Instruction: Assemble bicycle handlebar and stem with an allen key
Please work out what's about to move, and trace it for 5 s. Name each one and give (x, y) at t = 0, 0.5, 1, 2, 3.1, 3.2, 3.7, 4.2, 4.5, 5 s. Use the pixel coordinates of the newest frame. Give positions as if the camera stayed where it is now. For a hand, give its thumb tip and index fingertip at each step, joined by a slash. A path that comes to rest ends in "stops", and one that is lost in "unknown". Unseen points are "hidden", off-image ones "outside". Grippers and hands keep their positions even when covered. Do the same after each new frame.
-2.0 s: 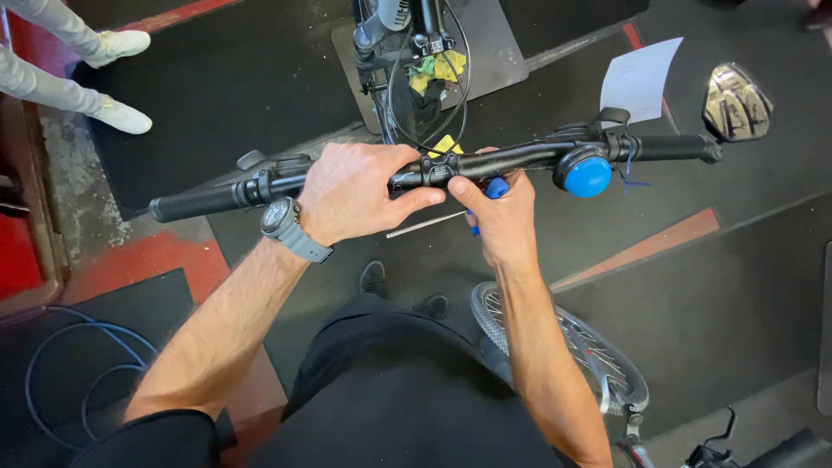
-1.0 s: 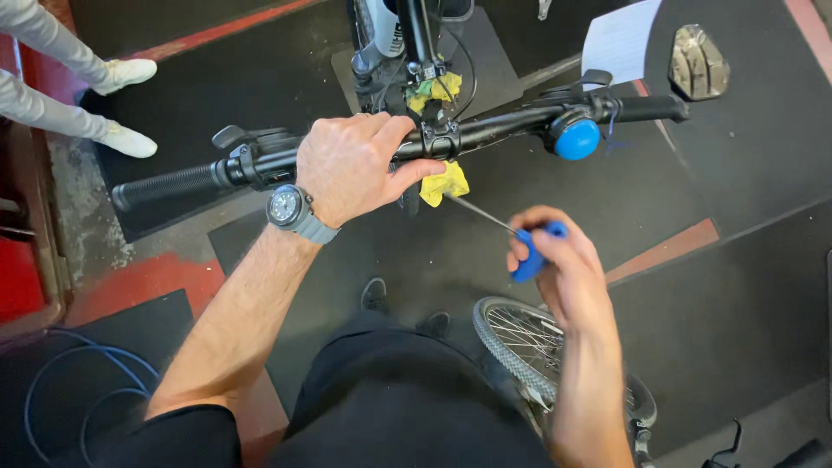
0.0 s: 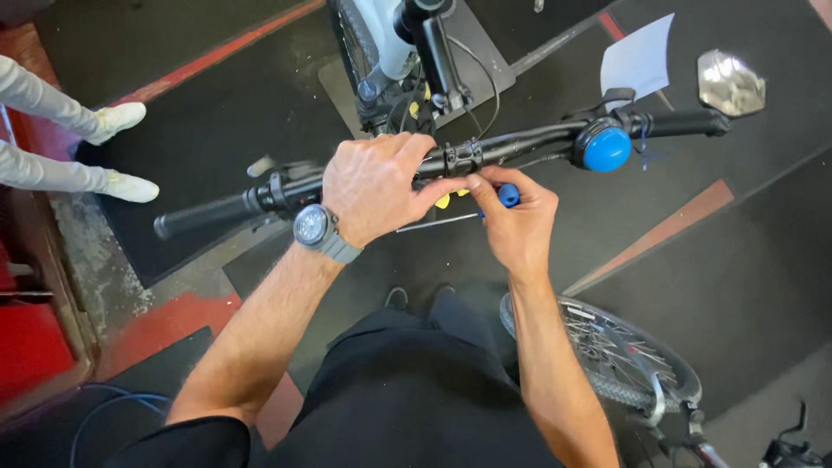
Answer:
black handlebar with blue bell: (458, 159) (461, 139) (464, 143) (455, 132) (460, 128) (459, 125) (457, 119) stops
blue T-handle allen key: (481, 212) (484, 181) (484, 195) (534, 228) (520, 213) (517, 210) (518, 198) (525, 190) (514, 201) (507, 195)
left hand: (460, 188)/(428, 155) (454, 163)/(429, 109) (461, 168)/(438, 124) (450, 157)/(427, 133) (455, 150)/(432, 127) (456, 149)/(430, 124) (455, 144)/(427, 123) stops
right hand: (465, 178)/(475, 179) (470, 155)/(476, 156) (470, 160)/(479, 164) (552, 247)/(548, 221) (525, 234)/(539, 206) (521, 232)/(536, 204) (523, 217)/(543, 191) (531, 211)/(554, 180) (525, 212)/(538, 191) (522, 236)/(524, 195)

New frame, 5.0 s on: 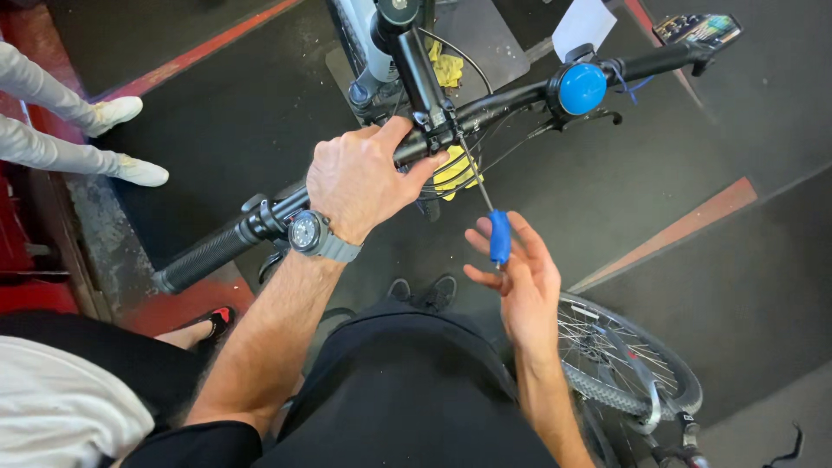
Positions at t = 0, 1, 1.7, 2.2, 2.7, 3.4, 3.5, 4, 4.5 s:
blue T-handle allen key: (494, 214) (505, 212) (482, 229) stops
left hand: (439, 162)/(409, 139) (446, 158)/(411, 144) (430, 165)/(397, 102) (431, 160)/(400, 113) stops
right hand: (507, 259)/(512, 214) (507, 245)/(517, 218) (489, 253)/(477, 243) (489, 245)/(478, 236) (500, 247)/(516, 231) (502, 243)/(494, 219) (477, 253)/(476, 224) (488, 252)/(478, 232) (478, 255)/(470, 235)

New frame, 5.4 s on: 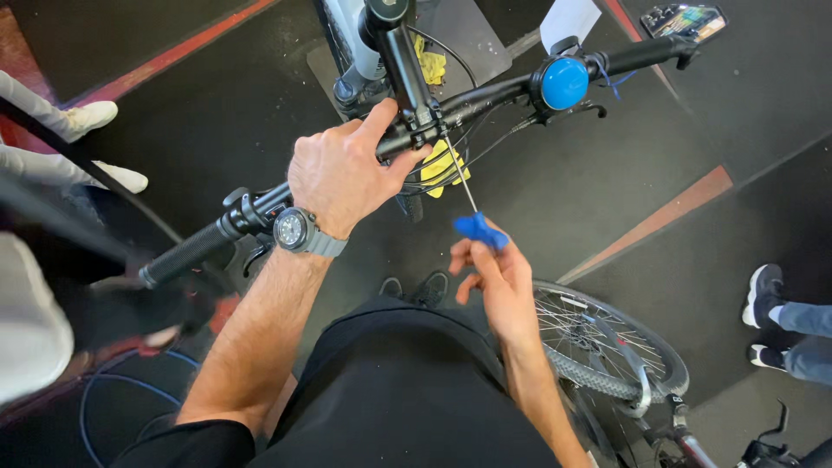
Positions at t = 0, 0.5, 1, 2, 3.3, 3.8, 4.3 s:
blue T-handle allen key: (476, 216) (475, 214) (482, 212) (482, 238) (468, 207) stops
right hand: (475, 245)/(469, 220) (492, 241)/(481, 223) (492, 236)/(483, 236) (497, 249)/(476, 242) (479, 226)/(469, 207) (487, 219)/(480, 199) (481, 220)/(456, 220)

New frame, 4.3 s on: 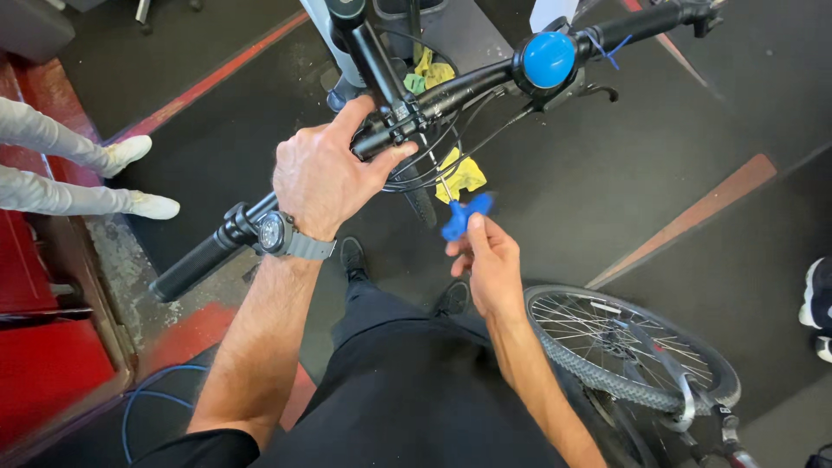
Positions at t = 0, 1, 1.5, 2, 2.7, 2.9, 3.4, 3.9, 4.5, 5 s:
left hand: (413, 145)/(370, 113) (410, 146)/(370, 112) (402, 150)/(369, 110) (405, 150)/(370, 111) (404, 149)/(369, 110) (404, 149)/(370, 110) (404, 150)/(371, 110) (402, 149)/(371, 109) (404, 148)/(357, 83) (412, 141)/(339, 40)
right hand: (475, 217)/(450, 219) (476, 217)/(460, 222) (472, 214)/(445, 219) (477, 213)/(456, 218) (477, 218)/(470, 205) (476, 215)/(458, 221) (460, 221)/(426, 226) (467, 216)/(445, 222) (465, 214)/(446, 217) (467, 209)/(452, 207)

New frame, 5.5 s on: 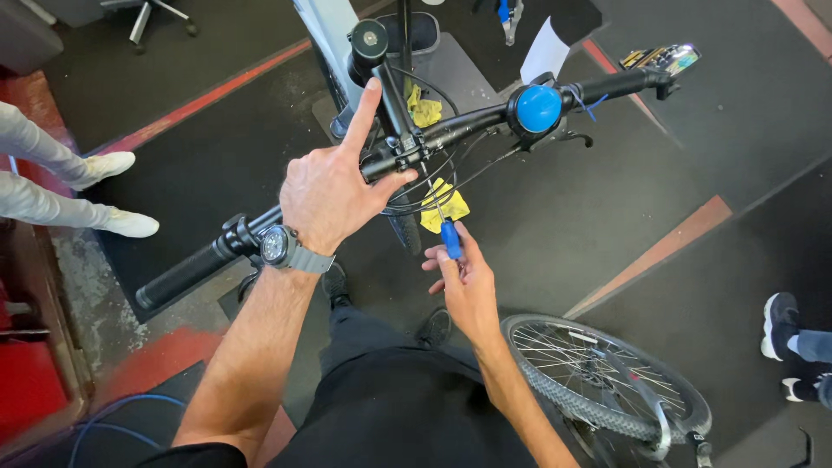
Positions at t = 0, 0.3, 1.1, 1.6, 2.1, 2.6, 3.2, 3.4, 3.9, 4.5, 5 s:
blue T-handle allen key: (446, 224) (441, 229) (484, 253) (469, 239) (471, 235) (461, 239) (457, 237) (460, 236) (456, 240) (458, 237) (465, 235)
right hand: (439, 252)/(455, 222) (449, 245)/(427, 242) (490, 274)/(480, 260) (475, 262)/(470, 242) (462, 277)/(505, 232) (468, 270)/(504, 228) (466, 267)/(455, 250) (481, 253)/(469, 235) (479, 251)/(453, 247) (471, 252)/(457, 240) (473, 250)/(460, 247)

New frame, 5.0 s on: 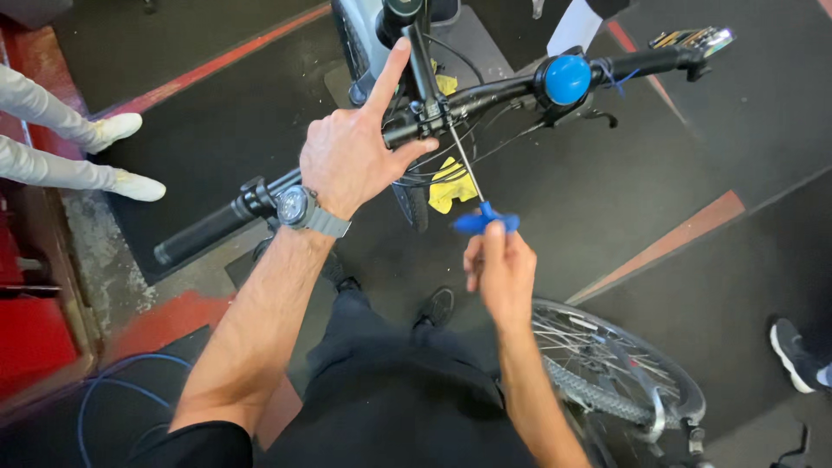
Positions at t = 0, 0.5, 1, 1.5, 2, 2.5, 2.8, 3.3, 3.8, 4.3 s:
black handlebar with blue bell: (432, 121) (378, 150) hidden hidden hidden hidden hidden hidden hidden (324, 150)
blue T-handle allen key: (484, 207) (519, 298) (427, 404) (410, 335) (402, 312) (473, 290) (472, 296) (457, 363) (418, 426) (391, 419)
small black bolt: hidden hidden hidden (413, 312) (431, 304) (453, 294) (468, 288) (455, 329) (434, 396) (396, 378)
left hand: (436, 140)/(395, 42) (403, 171)/(380, 139) (364, 337)/(365, 330) (382, 315)/(383, 310) (397, 286)/(397, 275) (398, 269)/(399, 258) (405, 272)/(406, 261) (402, 320)/(402, 319) (428, 391)/(433, 389) (392, 378)/(399, 370)
right hand: (491, 222)/(477, 219) (523, 316)/(504, 316) (423, 387)/(414, 395) (414, 329)/(420, 326) (407, 307)/(409, 310) (474, 283)/(474, 282) (474, 286)/(474, 284) (468, 349)/(468, 350) (435, 401)/(440, 400) (394, 379)/(403, 374)

